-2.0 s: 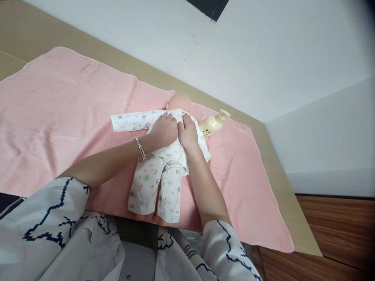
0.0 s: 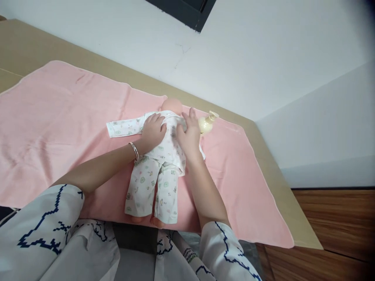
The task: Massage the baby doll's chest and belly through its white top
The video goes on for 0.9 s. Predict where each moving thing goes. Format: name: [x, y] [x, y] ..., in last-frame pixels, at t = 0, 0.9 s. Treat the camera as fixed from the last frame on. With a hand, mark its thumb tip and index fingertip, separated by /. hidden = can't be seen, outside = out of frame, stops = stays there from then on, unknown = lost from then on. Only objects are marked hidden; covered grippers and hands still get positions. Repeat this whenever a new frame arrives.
left hand: [165, 124]/[166, 119] [204, 95]/[207, 95]
right hand: [180, 124]/[180, 112] [206, 121]/[208, 108]

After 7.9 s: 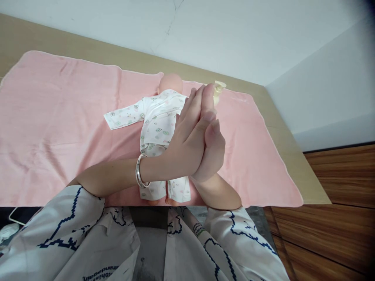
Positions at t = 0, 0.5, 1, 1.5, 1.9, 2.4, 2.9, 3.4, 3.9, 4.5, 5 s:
right hand: [212, 122]/[207, 78] [217, 124]/[203, 70] [211, 141]/[214, 78] [164, 104]/[159, 94] [172, 106]/[173, 99] [167, 117]/[169, 104] [170, 116]/[162, 108] [172, 107]/[170, 95] [211, 95]/[219, 76] [211, 94]/[214, 80] [213, 94]/[213, 83]

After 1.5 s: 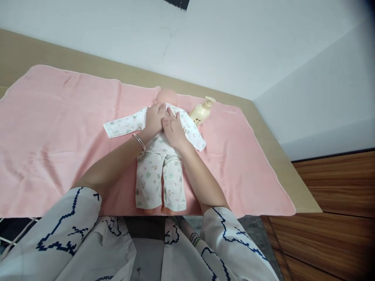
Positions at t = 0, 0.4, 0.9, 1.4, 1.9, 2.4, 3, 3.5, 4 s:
left hand: [167, 99]/[169, 109] [164, 105]/[167, 111] [162, 108]/[166, 111] [162, 111]/[165, 109] [160, 105]/[164, 103] [185, 85]/[196, 92] [185, 89]/[197, 94] [166, 89]/[184, 93] [164, 94]/[179, 93]
right hand: [162, 115]/[156, 106] [169, 117]/[170, 111] [164, 127]/[166, 115] [167, 127]/[160, 119] [169, 118]/[167, 107] [203, 108]/[210, 92] [203, 108]/[206, 95] [205, 108]/[205, 98] [196, 113]/[204, 97]

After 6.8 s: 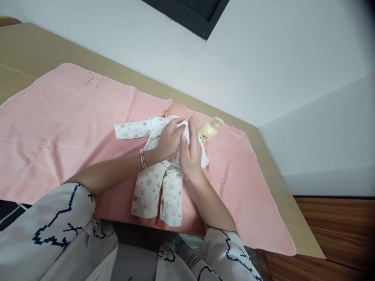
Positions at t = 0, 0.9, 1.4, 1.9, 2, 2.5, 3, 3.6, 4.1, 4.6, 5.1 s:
left hand: [181, 126]/[185, 123] [174, 125]/[177, 124] [176, 127]/[178, 125] [173, 130]/[175, 127] [173, 130]/[176, 126] [175, 132]/[176, 129] [172, 130]/[174, 121] [173, 130]/[176, 123] [173, 130]/[176, 125] [173, 131]/[175, 127] [173, 131]/[176, 131]
right hand: [181, 140]/[188, 118] [176, 132]/[176, 123] [178, 133]/[180, 124] [182, 130]/[182, 124] [180, 131]/[181, 124] [179, 135]/[178, 127] [177, 137]/[173, 130] [180, 131]/[179, 125] [180, 134]/[176, 133] [180, 134]/[176, 128] [180, 133]/[175, 131]

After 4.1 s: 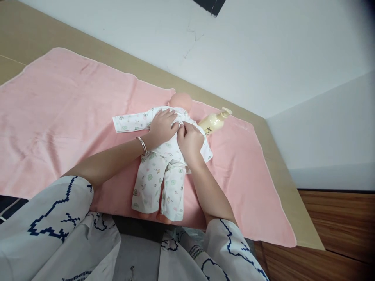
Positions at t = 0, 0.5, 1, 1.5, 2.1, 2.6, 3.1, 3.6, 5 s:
right hand: [183, 126]/[179, 125] [182, 126]/[179, 119] [182, 125]/[177, 122] [182, 126]/[179, 126] [182, 126]/[179, 126] [185, 122]/[181, 118] [183, 123]/[183, 115] [182, 125]/[178, 117] [181, 128]/[178, 129]

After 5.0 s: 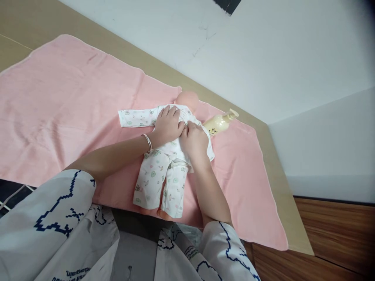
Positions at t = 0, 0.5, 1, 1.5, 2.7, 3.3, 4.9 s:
left hand: [181, 121]/[181, 112] [181, 121]/[181, 111] [184, 118]/[184, 106] [182, 117]/[183, 112] [218, 87]/[220, 98] [197, 91]/[208, 98] [209, 102]/[216, 106]
right hand: [187, 126]/[183, 127] [186, 123]/[187, 116] [186, 124]/[186, 113] [190, 124]/[191, 112] [223, 117]/[229, 109] [218, 115]/[228, 106] unknown

